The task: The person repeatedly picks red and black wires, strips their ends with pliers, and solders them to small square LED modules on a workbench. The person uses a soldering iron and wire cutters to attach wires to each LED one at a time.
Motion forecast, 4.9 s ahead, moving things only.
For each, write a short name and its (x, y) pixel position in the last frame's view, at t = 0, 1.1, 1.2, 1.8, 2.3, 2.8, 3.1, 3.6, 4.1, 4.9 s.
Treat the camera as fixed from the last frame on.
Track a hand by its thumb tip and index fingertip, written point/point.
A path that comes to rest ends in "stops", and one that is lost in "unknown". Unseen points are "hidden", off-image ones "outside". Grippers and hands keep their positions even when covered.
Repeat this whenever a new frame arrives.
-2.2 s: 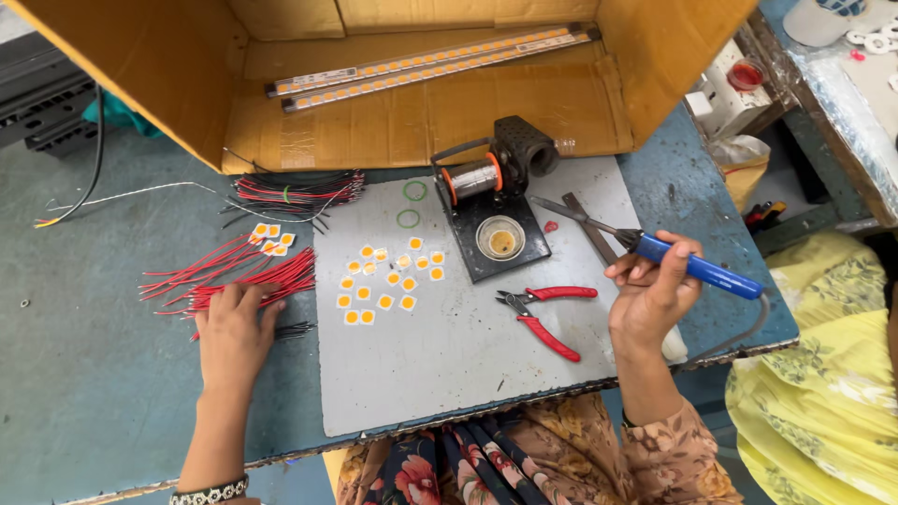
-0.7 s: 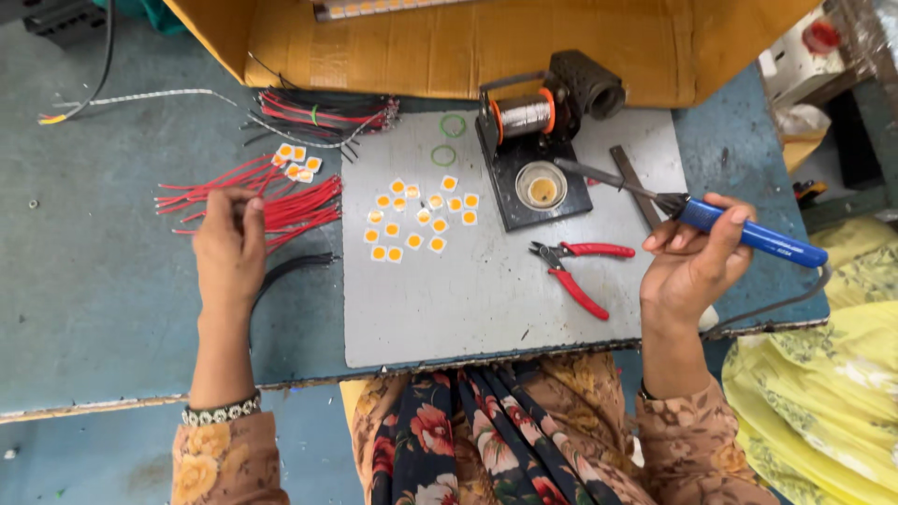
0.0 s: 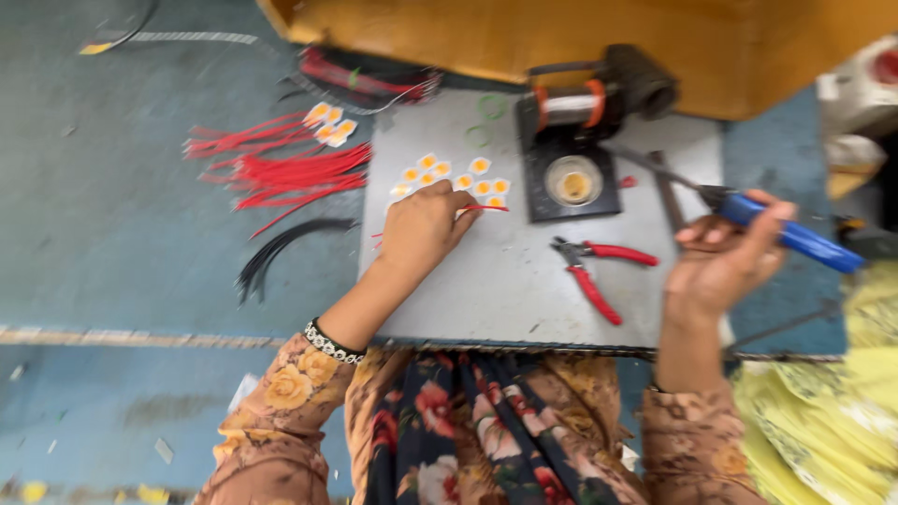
blue soldering iron: (732, 206) (715, 220) (708, 219) (696, 231) (640, 272) (638, 275) (646, 272) (661, 265) (649, 276) (583, 306)
red wire: (442, 213) (407, 248) (409, 250) (388, 258) (385, 258) (411, 281) (408, 280) (398, 283) (392, 288) (391, 298)
red wire: (442, 210) (406, 246) (408, 250) (391, 254) (394, 253) (391, 260) stops
square LED module: (495, 202) (495, 202) (495, 202) (495, 202) (495, 202) (495, 202) (495, 202) (460, 285) (472, 291) (472, 291)
left hand: (478, 214)/(470, 208) (442, 253)/(442, 233) (438, 248)/(442, 237) (423, 271)/(421, 257) (423, 251)/(416, 243) (469, 285)/(459, 265) (462, 288)/(465, 268) (462, 294)/(444, 269) (449, 294)/(446, 267) (446, 299)/(445, 288)
right hand: (788, 211)/(745, 203) (765, 225)/(721, 215) (760, 227)/(720, 217) (745, 238)/(711, 231) (676, 274)/(679, 255) (667, 276)/(673, 259) (678, 272)/(683, 254) (698, 268)/(701, 250) (682, 277)/(687, 258) (589, 311)/(594, 295)

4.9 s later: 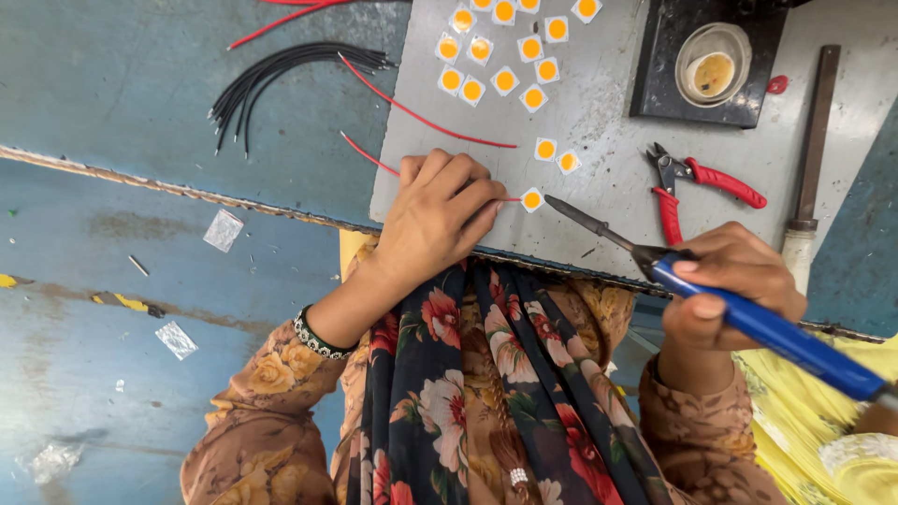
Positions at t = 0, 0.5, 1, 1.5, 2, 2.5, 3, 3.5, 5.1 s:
blue soldering iron: (690, 281) (654, 280) (648, 276) (630, 275) (597, 285) (618, 273) (604, 272) (642, 276) (776, 273)
left hand: (496, 207)/(501, 194) (496, 208)/(499, 196) (497, 208)/(498, 196) (496, 208)/(496, 200) (495, 209)/(492, 199) (493, 203)/(491, 197) (494, 206)/(492, 198) (496, 203)/(491, 196) (428, 33)/outside
right hand: (706, 295)/(704, 266) (636, 280)/(643, 252) (634, 278)/(640, 249) (607, 274)/(620, 251) (569, 273)/(579, 269) (602, 274)/(618, 254) (587, 264)/(599, 253) (644, 289)/(645, 259) (846, 294)/(821, 276)

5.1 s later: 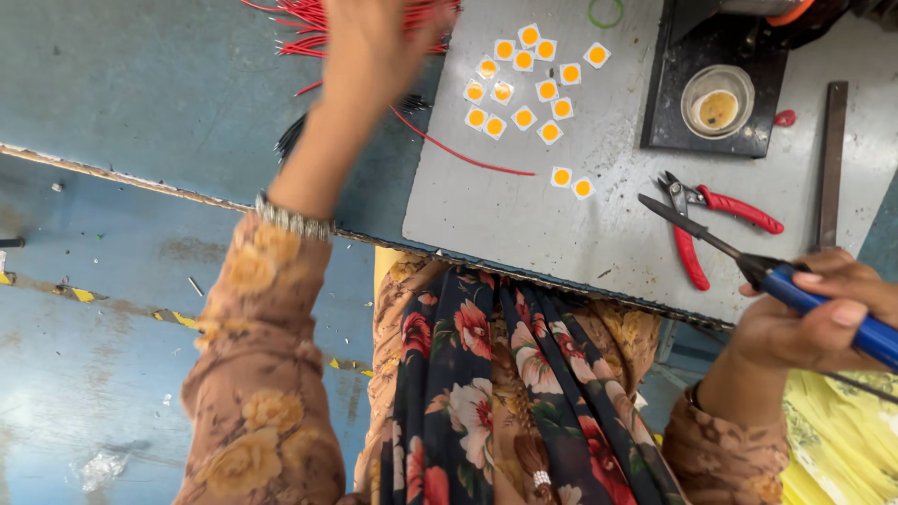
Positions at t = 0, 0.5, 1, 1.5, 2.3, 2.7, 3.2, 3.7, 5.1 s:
blue soldering iron: (783, 282) (778, 276) (774, 273) (758, 268) (655, 267) (637, 262) (625, 257) (596, 261) (771, 280)
red wire: (452, 151) (461, 145) (492, 166) (444, 181) (444, 168) (445, 169) (445, 168) (443, 168) hidden
square LED module: (561, 177) (561, 177) (557, 175) (532, 196) (532, 196) (532, 196) (532, 196) (532, 196) hidden
left hand: (454, 71)/(446, 40) (521, 149)/(516, 137) (550, 178)/(563, 165) (509, 181)/(520, 171) (502, 191)/(505, 185) (501, 191)/(504, 185) (496, 188)/(502, 187) (489, 188)/(501, 183) outside
right hand: (851, 300)/(828, 285) (838, 294)/(828, 277) (836, 289)/(823, 272) (819, 284)/(803, 267) (649, 268)/(647, 244) (625, 255)/(630, 239) (610, 247)/(619, 235) (573, 240)/(587, 238) (843, 294)/(822, 281)

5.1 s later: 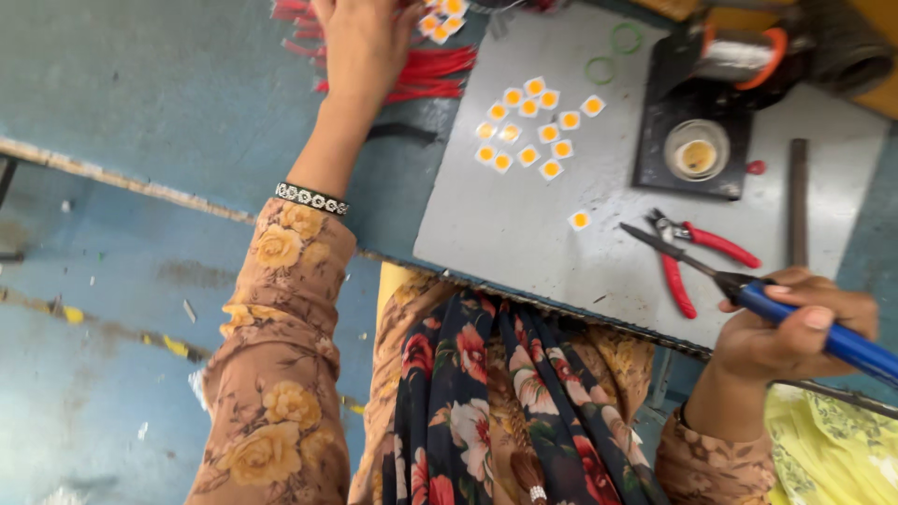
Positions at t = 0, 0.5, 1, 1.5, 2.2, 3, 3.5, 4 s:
blue soldering iron: (758, 297) (758, 318) (759, 314) (761, 308) (766, 300) (766, 294) (759, 291) (772, 299)
square LED module: (579, 220) (579, 220) (562, 220) (547, 238) (541, 235) (544, 244) (550, 239) (550, 239)
left hand: (416, 11)/(409, 3) (486, 139)/(494, 111) (562, 237)/(568, 209) (531, 231)/(557, 237) (537, 239)/(548, 223) (536, 252)/(541, 231) (468, 169)/(469, 149) (455, 75)/(449, 58)
right hand: (821, 307)/(804, 299) (795, 321)/(775, 308) (807, 321)/(791, 310) (797, 310)/(771, 299) (799, 300)/(780, 291) (820, 303)/(809, 295) (814, 298)/(803, 291) (827, 306)/(822, 299)

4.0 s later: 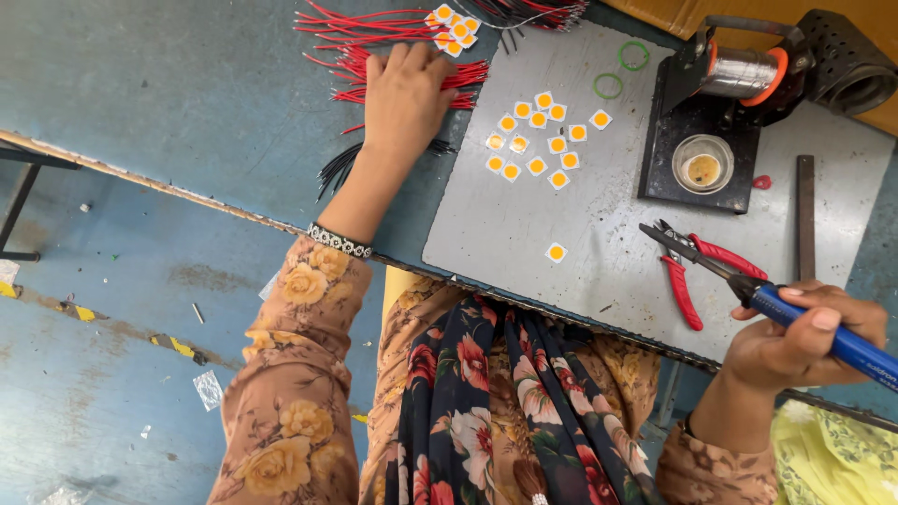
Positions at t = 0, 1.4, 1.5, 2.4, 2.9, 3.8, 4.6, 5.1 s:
blue soldering iron: (770, 302) (682, 297) (669, 296) (641, 288) (633, 285) (633, 283) (621, 285) (630, 281)
left hand: (454, 86)/(448, 70) (522, 248)/(519, 241) (521, 248)/(516, 241) stops
right hand: (825, 308)/(819, 301) (699, 297)/(693, 282) (676, 301)/(668, 280) (630, 287)/(630, 273) (619, 285)/(621, 271) (623, 280)/(625, 269) (605, 278)/(612, 273) (618, 277)/(622, 268)

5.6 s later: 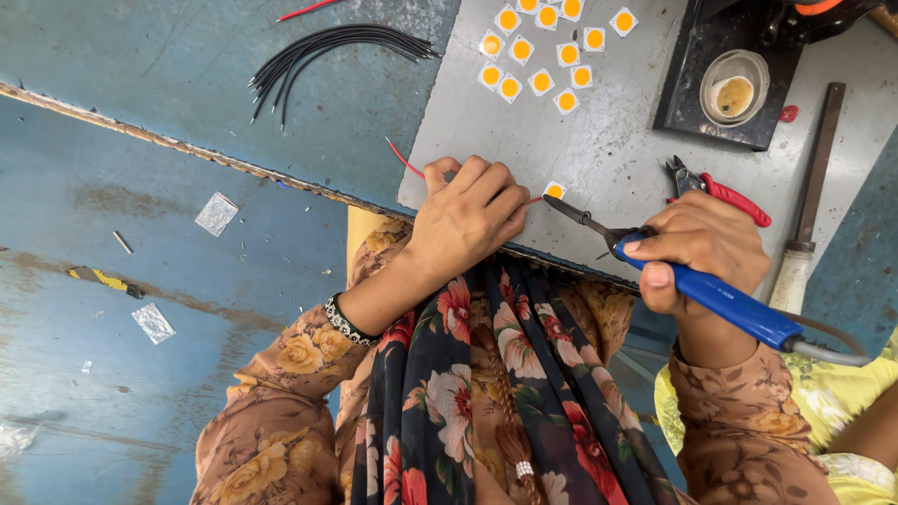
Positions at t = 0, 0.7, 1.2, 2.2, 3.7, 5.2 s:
blue soldering iron: (655, 264) (703, 265) (859, 250) (895, 258) (864, 257) (834, 270)
left hand: (523, 204)/(519, 200) (522, 202)/(518, 198) (521, 205)/(518, 199) outside outside (542, 184)/(543, 167)
right hand: (645, 262)/(646, 247) (726, 269)/(710, 248) (860, 292)/(849, 251) outside/(841, 289) outside/(873, 250) (890, 324)/(848, 259)

